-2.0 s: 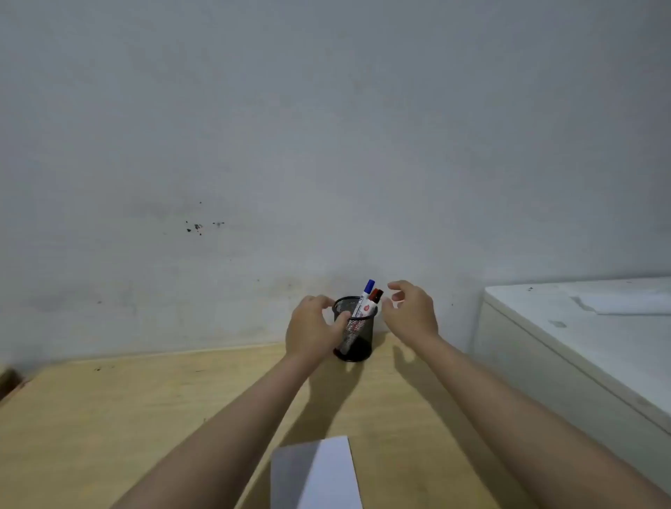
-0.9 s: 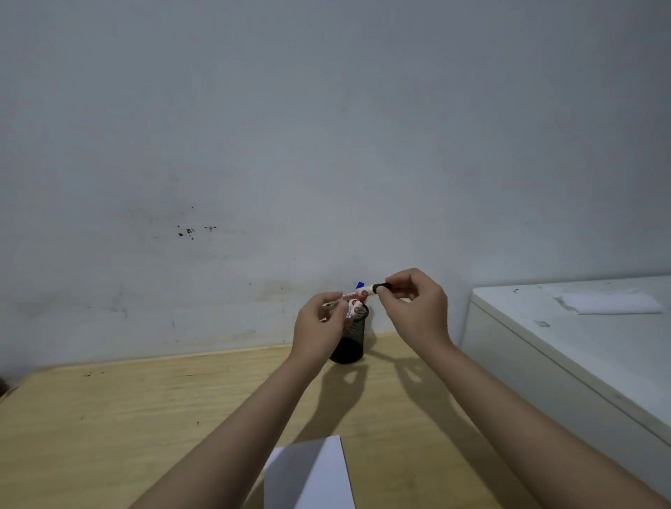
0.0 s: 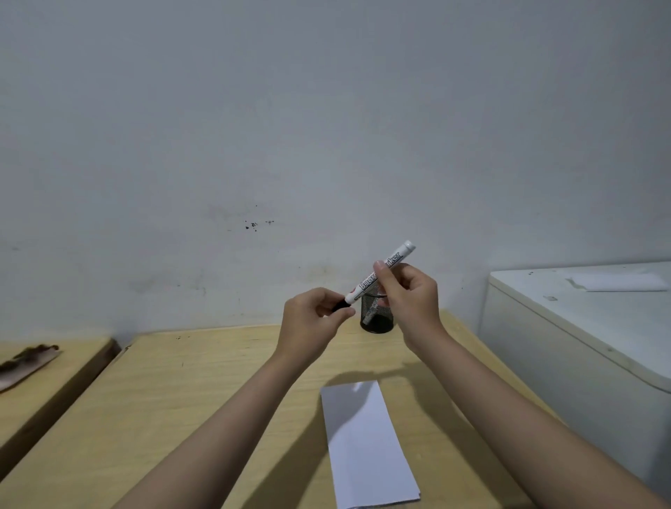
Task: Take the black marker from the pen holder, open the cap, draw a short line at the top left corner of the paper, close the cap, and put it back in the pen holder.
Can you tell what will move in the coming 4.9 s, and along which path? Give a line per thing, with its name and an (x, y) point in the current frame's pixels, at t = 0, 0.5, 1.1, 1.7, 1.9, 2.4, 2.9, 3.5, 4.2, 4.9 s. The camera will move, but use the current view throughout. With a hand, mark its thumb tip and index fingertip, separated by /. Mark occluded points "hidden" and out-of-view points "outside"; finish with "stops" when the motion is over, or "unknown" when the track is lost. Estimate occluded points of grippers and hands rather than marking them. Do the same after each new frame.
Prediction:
black marker with white barrel: (377, 275) (388, 297) (419, 302) (387, 329) (377, 340) (360, 366) (358, 369) (356, 368) (375, 361) (379, 336)
black marker cap: (340, 306) (339, 314) (287, 340) (316, 369) (315, 369) (315, 369) (315, 369) (315, 369) (316, 369) (327, 348)
left hand: (353, 309)/(349, 302) (338, 316)/(348, 313) (290, 344)/(293, 339) (312, 380)/(318, 374) (310, 377)/(305, 362) (330, 406)/(318, 384) (333, 405)/(323, 385) (331, 405)/(321, 388) (321, 371)/(329, 366) (323, 350)/(325, 345)
right hand: (377, 260)/(376, 285) (356, 290)/(353, 308) (393, 295)/(386, 308) (360, 329)/(357, 341) (347, 341)/(348, 346) (328, 364)/(341, 372) (333, 370)/(346, 376) (336, 378)/(348, 376) (346, 352)/(361, 361) (343, 325)/(359, 338)

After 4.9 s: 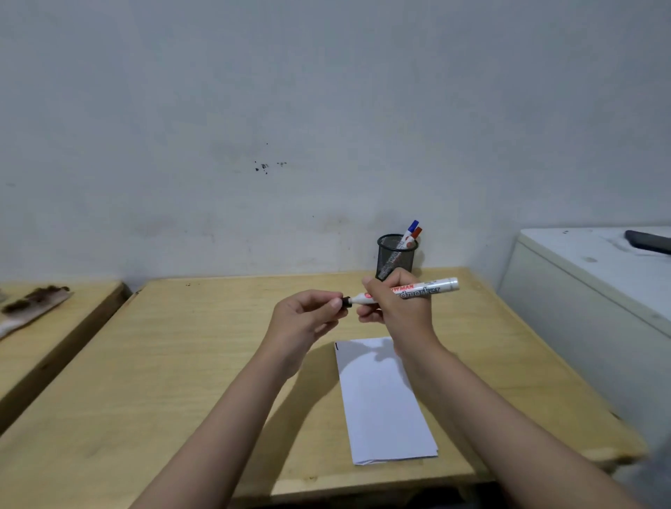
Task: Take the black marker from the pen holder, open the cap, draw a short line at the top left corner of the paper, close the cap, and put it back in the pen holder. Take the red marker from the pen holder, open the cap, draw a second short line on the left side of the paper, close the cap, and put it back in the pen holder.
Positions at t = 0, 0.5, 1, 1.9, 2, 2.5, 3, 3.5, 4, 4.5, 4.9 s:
black marker with white barrel: (405, 292) (416, 286) (374, 286) (410, 240) (404, 249) hidden hidden hidden hidden hidden hidden
black marker cap: (345, 302) (354, 296) (345, 276) (429, 219) (424, 233) hidden hidden hidden hidden hidden hidden
red marker with white barrel: (402, 251) (402, 251) (402, 251) (401, 248) (401, 248) (401, 246) (399, 206) (415, 208) (429, 242) (442, 251) (456, 258)
red marker cap: (416, 232) (416, 232) (416, 232) (416, 232) (416, 232) (418, 230) (426, 218) (401, 238) (368, 264) (369, 273) (336, 290)
left hand: (340, 304)/(343, 298) (350, 299)/(354, 293) (347, 269)/(343, 266) (397, 240)/(383, 237) (397, 241)/(381, 237) (399, 241)/(380, 240) (398, 216)/(400, 215) (391, 240)/(392, 231) (377, 272)/(377, 263) (361, 270)/(375, 281) (341, 295)/(339, 288)
right hand: (364, 278)/(381, 293) (365, 274)/(391, 288) (361, 290)/(373, 280) (418, 222)/(428, 217) (414, 231)/(423, 231) (410, 228)/(412, 230) (424, 223)/(431, 218) (425, 232)/(431, 228) (408, 232)/(402, 245) (396, 250)/(393, 258) (414, 257)/(413, 264)

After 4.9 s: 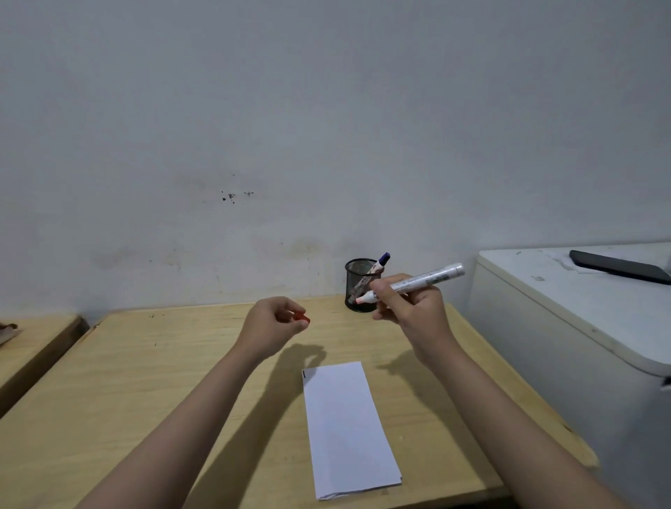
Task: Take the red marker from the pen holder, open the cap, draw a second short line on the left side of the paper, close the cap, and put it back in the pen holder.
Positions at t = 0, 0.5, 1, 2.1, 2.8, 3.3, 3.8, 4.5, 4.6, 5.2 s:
red marker with white barrel: (409, 284) (390, 304) (359, 330) (339, 349) (364, 342) (376, 323) (373, 314) (347, 317) (348, 313) (396, 237)
red marker cap: (301, 317) (307, 343) (307, 343) (307, 343) (308, 341) (314, 322) (319, 321) (313, 315) (321, 309) (423, 207)
left hand: (307, 322)/(305, 315) (307, 346)/(308, 328) (315, 384)/(302, 366) (314, 386)/(305, 371) (310, 345)/(317, 327) (309, 324)/(313, 319) (316, 322)/(321, 316) (313, 311)/(313, 311) (320, 305)/(319, 305) (359, 264)/(353, 262)
right hand: (373, 283)/(371, 291) (358, 309)/(357, 312) (324, 325)/(334, 337) (316, 358)/(328, 359) (345, 324)/(352, 340) (348, 307)/(353, 317) (335, 300)/(347, 310) (328, 307)/(348, 306) (327, 311)/(335, 295) (417, 217)/(427, 204)

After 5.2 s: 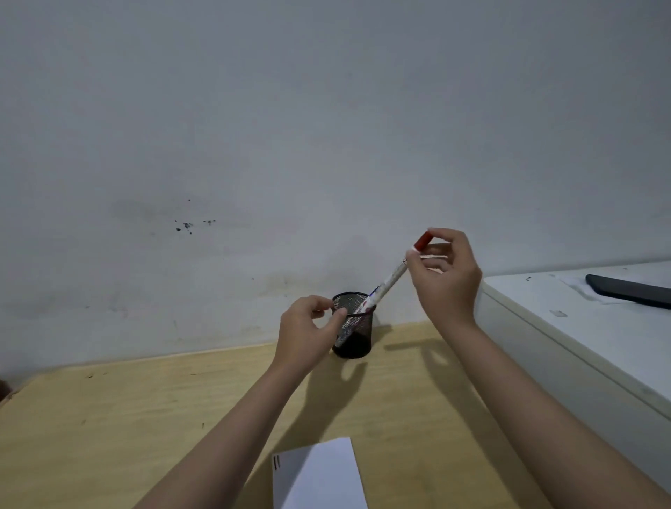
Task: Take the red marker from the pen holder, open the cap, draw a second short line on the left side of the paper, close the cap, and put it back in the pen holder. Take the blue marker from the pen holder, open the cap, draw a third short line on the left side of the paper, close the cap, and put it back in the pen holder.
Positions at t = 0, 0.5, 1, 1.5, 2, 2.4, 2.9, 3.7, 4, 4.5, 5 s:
red marker with white barrel: (389, 282) (361, 312) (356, 319) stops
red marker cap: (424, 241) (378, 294) stops
blue marker with white barrel: (358, 313) (358, 313) (360, 305) (324, 301) (338, 316) (353, 335) (370, 349) (391, 376) (377, 383) (339, 413) (335, 424)
blue marker cap: (374, 291) (374, 291) (368, 284) (358, 313) (293, 390) (283, 401) (292, 408) (274, 416) (274, 425) stops
left hand: (343, 309)/(337, 306) (347, 306)/(338, 305) (347, 304)/(338, 304) (342, 303)/(338, 299) (315, 365)/(308, 362) (306, 401)/(295, 395) (282, 396)/(299, 408) (270, 427)/(284, 406) (275, 428)/(269, 398) (297, 491)/(281, 451) (294, 489)/(279, 456)
right hand: (414, 250)/(427, 234) (370, 296)/(378, 295) (366, 278)/(366, 279) (368, 322)/(367, 313) (332, 329)/(338, 331) (332, 333)/(329, 359) (323, 363)/(319, 380) (346, 393)/(347, 405) (330, 402)/(331, 408) (291, 413)/(306, 427) (299, 434)/(312, 446)

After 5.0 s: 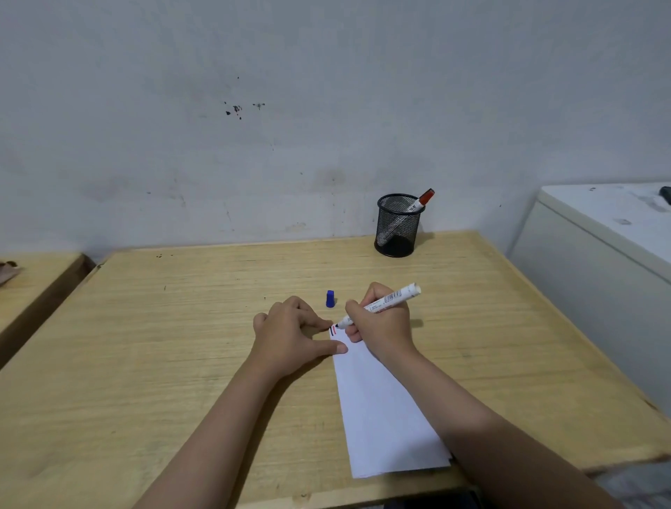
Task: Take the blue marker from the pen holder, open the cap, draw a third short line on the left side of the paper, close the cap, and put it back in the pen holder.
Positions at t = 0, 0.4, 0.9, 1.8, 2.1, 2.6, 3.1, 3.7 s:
blue marker with white barrel: (382, 304) (378, 304) (395, 300) (436, 272) (452, 268) (440, 271) (395, 238) (434, 190)
blue marker cap: (330, 299) (330, 299) (330, 299) (353, 277) (374, 279) (366, 282) (345, 236) (463, 151)
left hand: (350, 345)/(334, 323) (349, 343)/(333, 321) (350, 345)/(333, 320) (347, 277)/(349, 274) (369, 280)/(373, 277) (359, 283)/(362, 280) (350, 231)/(350, 231) (385, 199)/(381, 196)
right hand: (352, 307)/(366, 314) (349, 309)/(361, 314) (364, 299)/(377, 306) (389, 252)/(411, 272) (393, 249)/(424, 272) (372, 250)/(397, 271) (416, 231)/(433, 267) (449, 169)/(462, 138)

